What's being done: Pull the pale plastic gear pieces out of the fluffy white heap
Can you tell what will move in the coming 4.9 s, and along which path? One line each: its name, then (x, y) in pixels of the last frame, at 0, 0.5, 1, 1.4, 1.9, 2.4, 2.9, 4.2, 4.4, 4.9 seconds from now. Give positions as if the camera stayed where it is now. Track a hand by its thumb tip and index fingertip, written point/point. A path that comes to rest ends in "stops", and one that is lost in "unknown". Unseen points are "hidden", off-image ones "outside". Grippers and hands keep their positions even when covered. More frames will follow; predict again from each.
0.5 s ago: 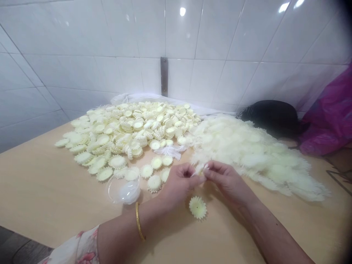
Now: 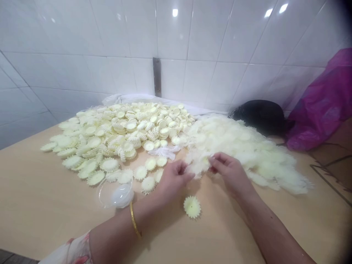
pale yellow gear-shaped piece: (192, 207) (192, 207) (192, 207) (192, 207) (192, 207) (192, 207) (192, 207) (192, 207) (194, 208) (194, 173)
thin white translucent toothed layer: (196, 169) (190, 171) (191, 171) (190, 174) (195, 173) (195, 166) (198, 165) hidden hidden hidden
left hand: (197, 173)/(191, 174) (193, 163)/(191, 172) (195, 168)/(187, 176) (193, 163)/(184, 177) (197, 168)/(190, 177) (194, 172)/(190, 179) (191, 172)/(188, 178) (184, 213)/(182, 220) (188, 207)/(185, 209) (196, 174)/(192, 171)
right hand: (209, 156)/(213, 165) (197, 172)/(190, 170) (199, 162)/(193, 167) (195, 168)/(192, 167) (195, 168)/(198, 175) (206, 161)/(208, 169) (220, 154)/(220, 162) (191, 171)/(186, 162) (196, 165)/(193, 154) (213, 158)/(206, 159)

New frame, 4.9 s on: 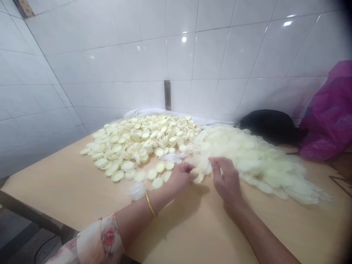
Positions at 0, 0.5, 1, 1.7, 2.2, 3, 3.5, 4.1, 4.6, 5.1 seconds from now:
pale yellow gear-shaped piece: (197, 175) (198, 171) (197, 172) (199, 169) (196, 169) (198, 172) (200, 174) (178, 175) (188, 172) (196, 170)
left hand: (200, 177)/(196, 174) (201, 167)/(195, 174) (198, 162)/(196, 174) (199, 171)/(195, 170) (199, 167)/(200, 169) (198, 170)/(195, 176) (186, 187)/(181, 190) (149, 201)/(129, 212) (167, 196)/(187, 184) (197, 173)/(193, 161)
right hand: (214, 162)/(209, 163) (200, 167)/(199, 166) (196, 169)/(200, 171) (202, 167)/(204, 169) (203, 165)/(199, 164) (201, 168)/(202, 173) (204, 176)/(206, 175) (182, 176)/(188, 180) (174, 176)/(178, 178) (196, 165)/(202, 170)

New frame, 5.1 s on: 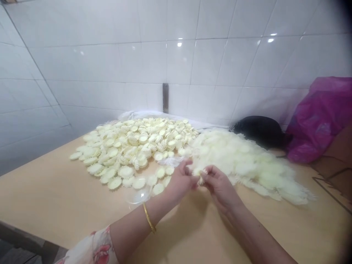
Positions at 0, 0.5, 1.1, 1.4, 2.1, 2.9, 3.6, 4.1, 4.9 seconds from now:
pale yellow gear-shaped piece: (200, 175) (200, 176) (199, 174) (200, 175) (199, 179) (202, 174) (196, 209) stops
left hand: (201, 179)/(196, 166) (198, 174)/(198, 175) (200, 175)/(196, 173) (200, 177)/(193, 176) (200, 172)/(200, 177) (201, 171)/(202, 181) (193, 166)/(191, 177) (197, 171)/(197, 178) (193, 169)/(193, 174)
right hand: (201, 171)/(206, 175) (204, 171)/(201, 175) (204, 170)/(202, 168) (200, 173)/(204, 181) (201, 173)/(205, 183) (205, 170)/(201, 179) (197, 181)/(196, 184) (205, 181)/(198, 182) (199, 199)/(196, 198)

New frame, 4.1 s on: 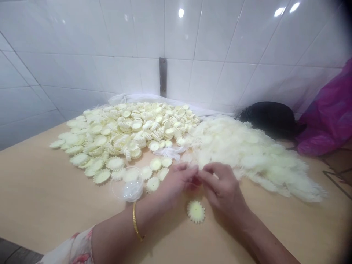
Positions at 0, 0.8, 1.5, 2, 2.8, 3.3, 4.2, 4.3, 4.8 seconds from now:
pale yellow gear-shaped piece: (196, 211) (196, 211) (204, 174) (201, 178) (204, 173) (201, 170) (199, 171) (195, 167) (189, 164)
left hand: (198, 164)/(198, 173) (193, 162)/(193, 167) (207, 175)/(202, 175) (206, 175)/(199, 180) (205, 171)/(202, 176) (205, 176)/(202, 168) (198, 169)/(195, 166) (196, 166)/(195, 164) (190, 161)/(185, 161)
right hand: (207, 176)/(198, 177) (199, 197)/(196, 195) (204, 178)/(200, 167) (204, 170)/(205, 180) (207, 167)/(208, 178) (205, 174)/(208, 176) (207, 174)/(210, 179) (207, 174)/(210, 178) (213, 166)/(217, 166)

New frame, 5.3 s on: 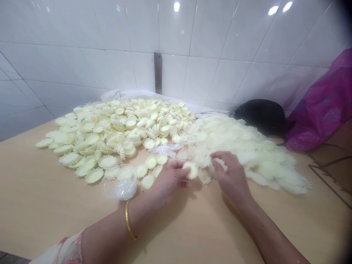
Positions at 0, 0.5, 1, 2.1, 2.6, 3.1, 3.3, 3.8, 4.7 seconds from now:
pale yellow gear-shaped piece: (190, 170) (189, 171) (191, 175) (196, 172) (204, 166) (200, 169) (206, 162) (194, 187) (185, 207)
left hand: (193, 170)/(188, 168) (193, 171)/(186, 170) (197, 174)/(190, 172) (197, 170)/(191, 178) (199, 172)/(189, 175) (190, 169)/(185, 159) (195, 164)/(189, 158) (183, 157)/(178, 148) (199, 168)/(195, 165)
right hand: (215, 161)/(210, 158) (221, 157)/(217, 155) (218, 156)/(216, 155) (201, 164)/(196, 165) (206, 162)/(211, 167) (205, 165)/(207, 169) (211, 158)/(215, 162) (198, 182)/(199, 187) (204, 164)/(210, 175)

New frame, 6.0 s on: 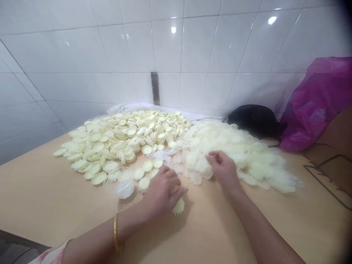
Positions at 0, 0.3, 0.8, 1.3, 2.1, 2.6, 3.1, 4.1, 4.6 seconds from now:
pale yellow gear-shaped piece: (178, 206) (177, 202) (175, 178) (188, 167) (183, 173) (189, 165) (173, 186) (167, 192) (165, 193)
left hand: (187, 189)/(183, 193) (182, 208)/(179, 203) (182, 182)/(174, 181) (184, 161)/(183, 164) (186, 163)/(178, 172) (181, 161)/(179, 165) (171, 154)/(171, 158) (176, 159)/(175, 161) (172, 157)/(170, 160)
right hand: (207, 155)/(208, 157) (207, 156)/(206, 155) (207, 158)/(205, 161) (191, 166)/(192, 169) (186, 167)/(185, 165) (191, 167)/(194, 171) (182, 189)/(179, 195) (198, 163)/(197, 160) (173, 199)/(168, 198)

